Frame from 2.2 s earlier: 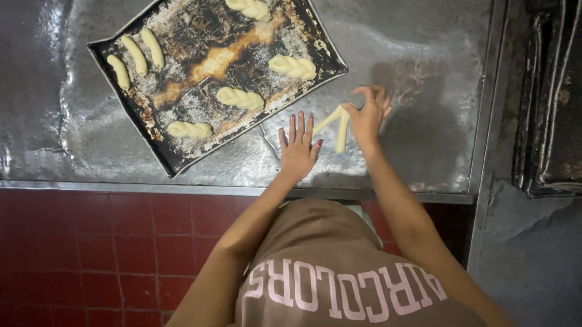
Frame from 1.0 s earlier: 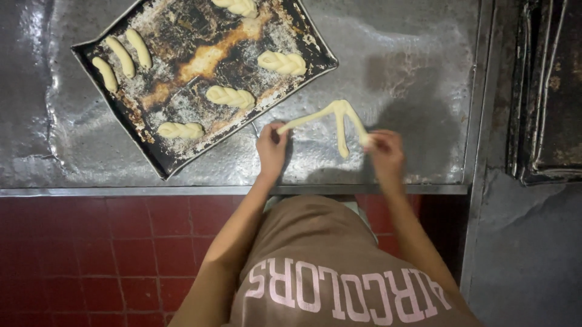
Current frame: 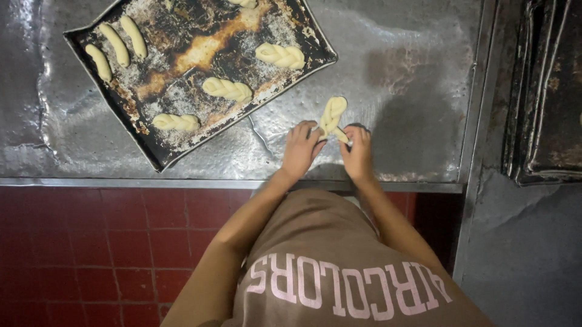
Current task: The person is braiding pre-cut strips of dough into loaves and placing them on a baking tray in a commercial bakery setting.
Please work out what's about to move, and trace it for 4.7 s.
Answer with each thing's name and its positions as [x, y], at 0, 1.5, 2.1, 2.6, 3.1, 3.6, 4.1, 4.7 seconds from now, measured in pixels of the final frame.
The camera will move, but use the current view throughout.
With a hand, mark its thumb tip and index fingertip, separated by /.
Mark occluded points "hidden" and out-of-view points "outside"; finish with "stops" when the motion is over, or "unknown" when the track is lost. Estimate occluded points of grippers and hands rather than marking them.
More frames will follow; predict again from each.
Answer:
braided dough loaf: [333, 116] [356, 122] [351, 117] [206, 46] [175, 27] stops
three-strand dough braid: [116, 45] [116, 45] [116, 45] [116, 45] [116, 45] [112, 43] [144, 63] [347, 121]
left hand: [323, 142]/[320, 135] [337, 115]/[329, 114] [328, 114]/[326, 113] [171, 42]/[171, 42] [116, 22]/[113, 7] [92, 51]/[90, 55] [159, 92]/[139, 84] [339, 117]/[334, 94]
right hand: [340, 142]/[345, 131] [382, 124]/[383, 123] [371, 121]/[372, 113] [219, 44]/[217, 39] [185, 28]/[183, 28] [105, 33]/[102, 19] [123, 60]/[121, 48] [353, 129]/[355, 123]

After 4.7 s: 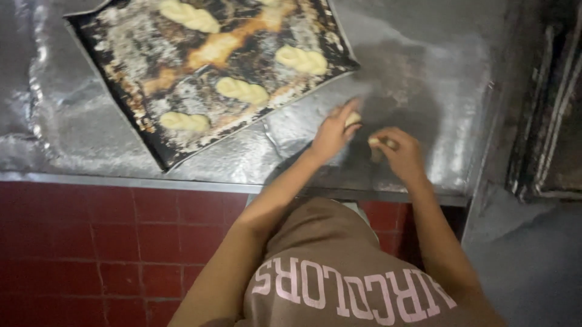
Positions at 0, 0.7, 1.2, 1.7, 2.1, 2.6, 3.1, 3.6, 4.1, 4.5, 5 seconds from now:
three-strand dough braid: [364, 132] [354, 117] [348, 125] [354, 131] [351, 130] [348, 130] [347, 128] [344, 130] [354, 133] [369, 131] [372, 129]
left hand: [357, 128]/[354, 104] [349, 146]/[342, 125] [337, 146]/[334, 120] [357, 137]/[364, 113] [355, 140]/[352, 107] [315, 143]/[308, 131] [325, 141]/[320, 131] [338, 157]/[330, 152] [340, 137]/[350, 126] [358, 134]/[370, 117] [351, 125]/[342, 124]
right hand: [372, 141]/[374, 136] [348, 112]/[353, 99] [350, 118]/[353, 116] [352, 161]/[348, 156] [364, 162]/[371, 152] [355, 167]/[363, 146] [360, 155]/[358, 144] [350, 157]/[354, 150] [369, 156]/[371, 150] [394, 148]/[397, 140] [405, 141]/[405, 139]

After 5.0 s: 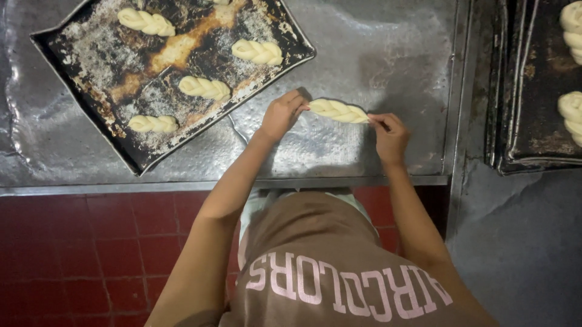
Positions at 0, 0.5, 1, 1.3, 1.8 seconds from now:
three-strand dough braid: [338, 112] [332, 111] [129, 65] [119, 63] [120, 63]
left hand: [312, 108]/[304, 108] [302, 105]/[299, 106] [81, 55]/[76, 54] [74, 54]/[68, 50] [90, 112]/[79, 99]
right hand: [368, 117]/[368, 116] [351, 111]/[351, 108] [141, 67]/[139, 63] [133, 70]/[123, 59] [365, 68]/[360, 65]

